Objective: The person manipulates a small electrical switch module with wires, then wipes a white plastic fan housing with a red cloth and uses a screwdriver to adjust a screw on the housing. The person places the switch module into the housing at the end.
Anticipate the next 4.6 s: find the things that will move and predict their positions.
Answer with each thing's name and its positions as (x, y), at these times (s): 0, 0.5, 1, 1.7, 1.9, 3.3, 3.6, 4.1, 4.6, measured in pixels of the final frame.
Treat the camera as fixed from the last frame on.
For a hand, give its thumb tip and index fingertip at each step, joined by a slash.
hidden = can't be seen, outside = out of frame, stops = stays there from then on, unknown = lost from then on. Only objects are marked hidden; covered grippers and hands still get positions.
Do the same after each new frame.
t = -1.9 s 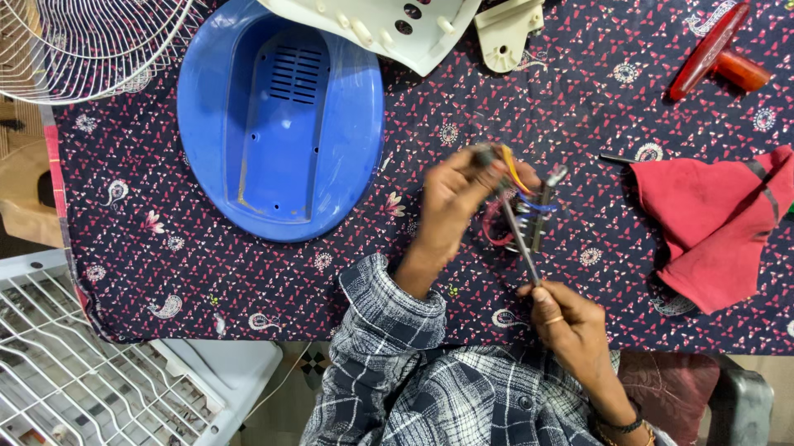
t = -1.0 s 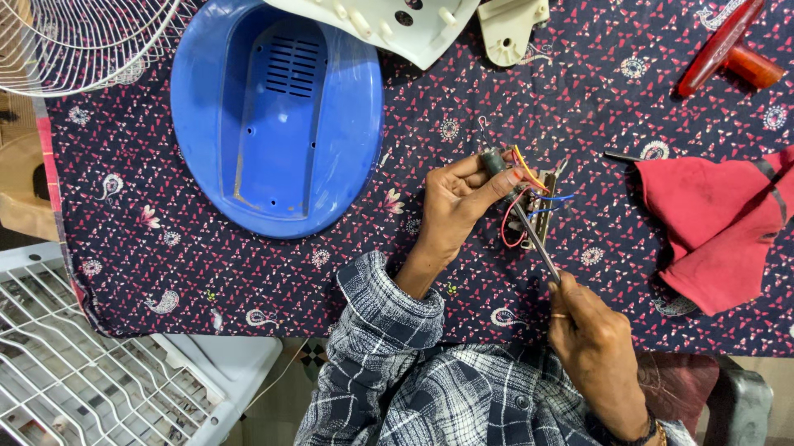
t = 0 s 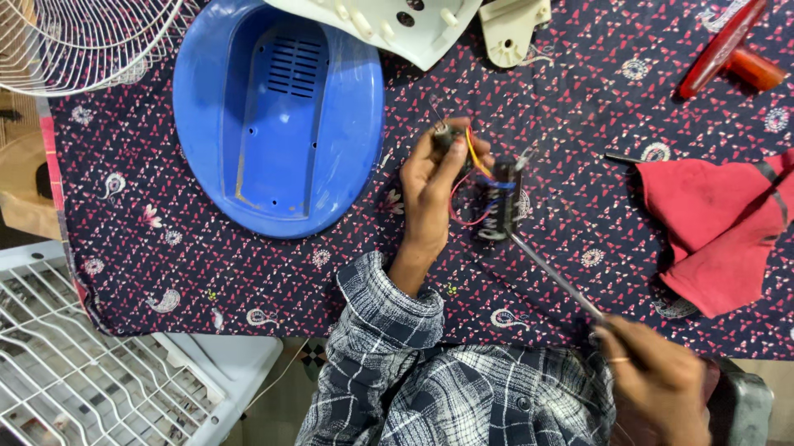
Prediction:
push-button switch module with wires and capacitor: (501, 198) (542, 213) (625, 189) (499, 80) (496, 76) (493, 86) (494, 87) (485, 75) (498, 69)
long steel rod: (573, 292) (669, 167) stops
left hand: (461, 139)/(471, 121) (497, 191)/(526, 170) (567, 150)/(574, 135) (504, 124)/(474, 166) (485, 114)/(458, 167) (531, 114)/(486, 150) (542, 121)/(507, 142) (536, 123)/(495, 151) (526, 103)/(484, 138)
right hand: (601, 333)/(612, 318) (599, 238)/(627, 205) (555, 165)/(569, 180) (474, 205)/(486, 208) (465, 199)/(478, 197) (491, 192)/(498, 217) (506, 173)/(484, 193) (502, 179)/(496, 204) (542, 196)/(520, 207)

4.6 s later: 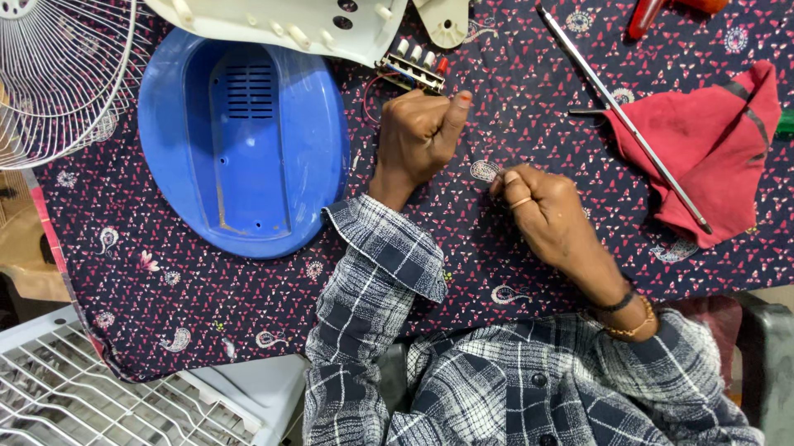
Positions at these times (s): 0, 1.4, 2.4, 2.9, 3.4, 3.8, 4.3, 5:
push-button switch module with wires and capacitor: (414, 69) (468, 73) (468, 73) (438, 78) (471, 120) (456, 148) (474, 136) (496, 122)
red cloth: (705, 146) (705, 146) (705, 146) (709, 151) (616, 155) (655, 161) (522, 146) (724, 101)
left hand: (465, 95)/(438, 135) (528, 194)/(530, 169) (394, 122)/(421, 94) (455, 162)/(471, 133) (480, 173)/(491, 139) (448, 239)/(468, 202) (432, 154)/(430, 135) (453, 143)/(449, 138)
right hand: (507, 178)/(493, 194) (552, 202)/(530, 190) (686, 205)/(693, 177) (731, 180)/(785, 151) (592, 207)/(657, 170) (679, 192)/(699, 175) (475, 189)/(460, 139) (715, 159)/(707, 142)

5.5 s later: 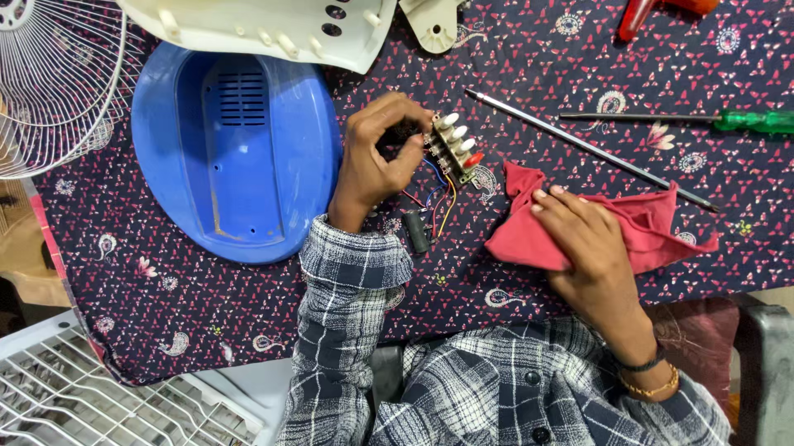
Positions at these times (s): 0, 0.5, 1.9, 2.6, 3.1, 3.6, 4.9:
push-button switch module with wires and capacitor: (452, 147) (461, 150) (451, 139) (477, 160) (492, 144) (497, 148) (496, 150)
red cloth: (595, 225) (573, 150) (644, 141) (662, 163) stops
left hand: (418, 138)/(424, 123) (472, 184)/(473, 119) (480, 150)/(428, 122) (460, 199)/(461, 121) (459, 155)/(457, 114) (462, 161)/(462, 139) (464, 155)/(477, 137)
right hand: (560, 256)/(538, 207) (557, 166)/(559, 132) (624, 188)/(711, 111) (506, 181)/(510, 130) (505, 176)/(516, 119) (509, 178)/(525, 123) (521, 168)/(500, 118)

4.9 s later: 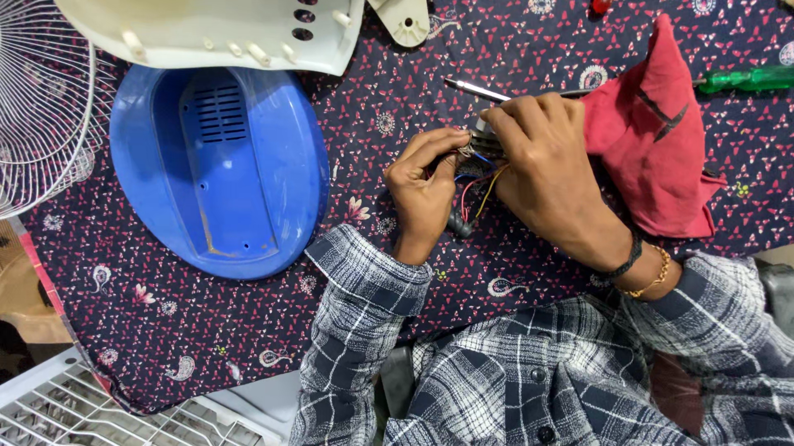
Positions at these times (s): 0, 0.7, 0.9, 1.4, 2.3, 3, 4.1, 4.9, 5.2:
push-button switch module with wires and capacitor: (485, 145) (478, 143) (480, 147) (507, 141) (498, 152) (493, 153) (493, 168) stops
left hand: (454, 152)/(465, 134) (457, 155)/(419, 94) (459, 157)/(447, 98) (471, 163)/(465, 102) (457, 179)/(450, 158) (453, 178)/(451, 156) (450, 181)/(449, 172) (455, 183)/(454, 163) (458, 189)/(454, 137)
right hand: (513, 161)/(486, 112) (503, 164)/(482, 122) (510, 160)/(480, 117) (533, 179)/(555, 123) (521, 174)/(543, 144) (542, 162)/(541, 138) (526, 174)/(533, 164) (523, 197)/(535, 121) (522, 188)/(526, 140)

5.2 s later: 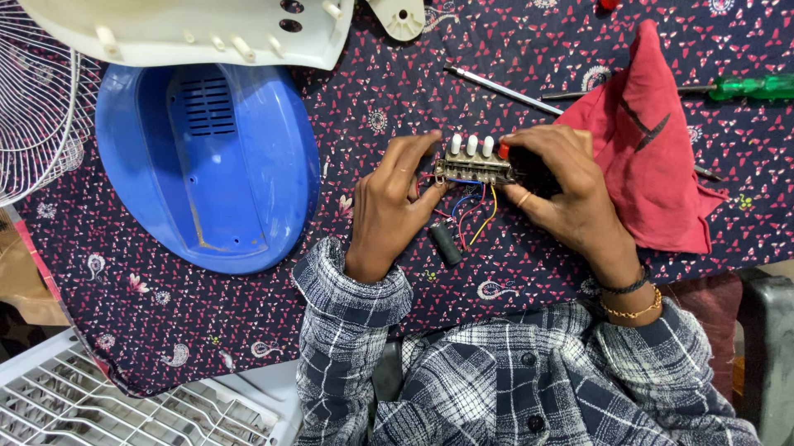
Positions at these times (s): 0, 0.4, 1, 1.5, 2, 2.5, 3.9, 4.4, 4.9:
left hand: (440, 187)/(436, 134) (458, 180)/(478, 128) (446, 179)/(476, 126) (444, 176)/(463, 113) (438, 170)/(460, 112) (435, 166)/(457, 119) (443, 164)/(467, 132) (451, 172)/(473, 139) (445, 176)/(471, 139)
right hand: (504, 190)/(510, 141) (495, 187)/(495, 134) (493, 184)/(495, 140) (488, 181)/(472, 128) (493, 169)/(476, 137) (504, 168)/(480, 136) (511, 191)/(485, 143) (513, 185)/(488, 143) (509, 175)/(487, 146)

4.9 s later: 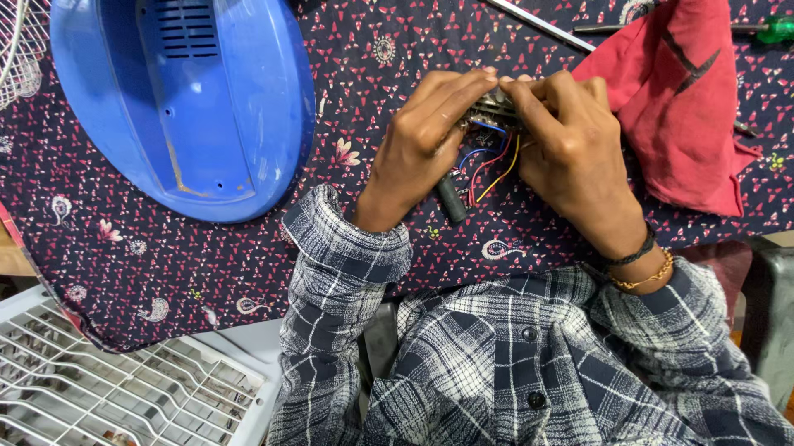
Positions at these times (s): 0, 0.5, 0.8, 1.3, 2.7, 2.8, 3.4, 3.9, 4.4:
push-button switch module with wires and capacitor: (496, 108) (500, 108) (508, 93) (508, 96) (480, 103) (479, 102) (484, 105) (482, 107) (515, 100)
left hand: (457, 123)/(492, 75) (467, 129)/(491, 67) (468, 116)/(467, 81) (484, 124)/(467, 87) (453, 121)/(459, 95) (453, 118)/(460, 93) (457, 118)/(465, 95) (463, 111)/(412, 23) (482, 130)/(468, 36)
right hand: (529, 124)/(509, 85) (534, 138)/(512, 82) (520, 126)/(549, 76) (526, 134)/(547, 112) (517, 120)/(500, 55) (515, 123)/(496, 55) (513, 137)/(493, 77) (511, 120)/(500, 84) (536, 159)/(524, 57)

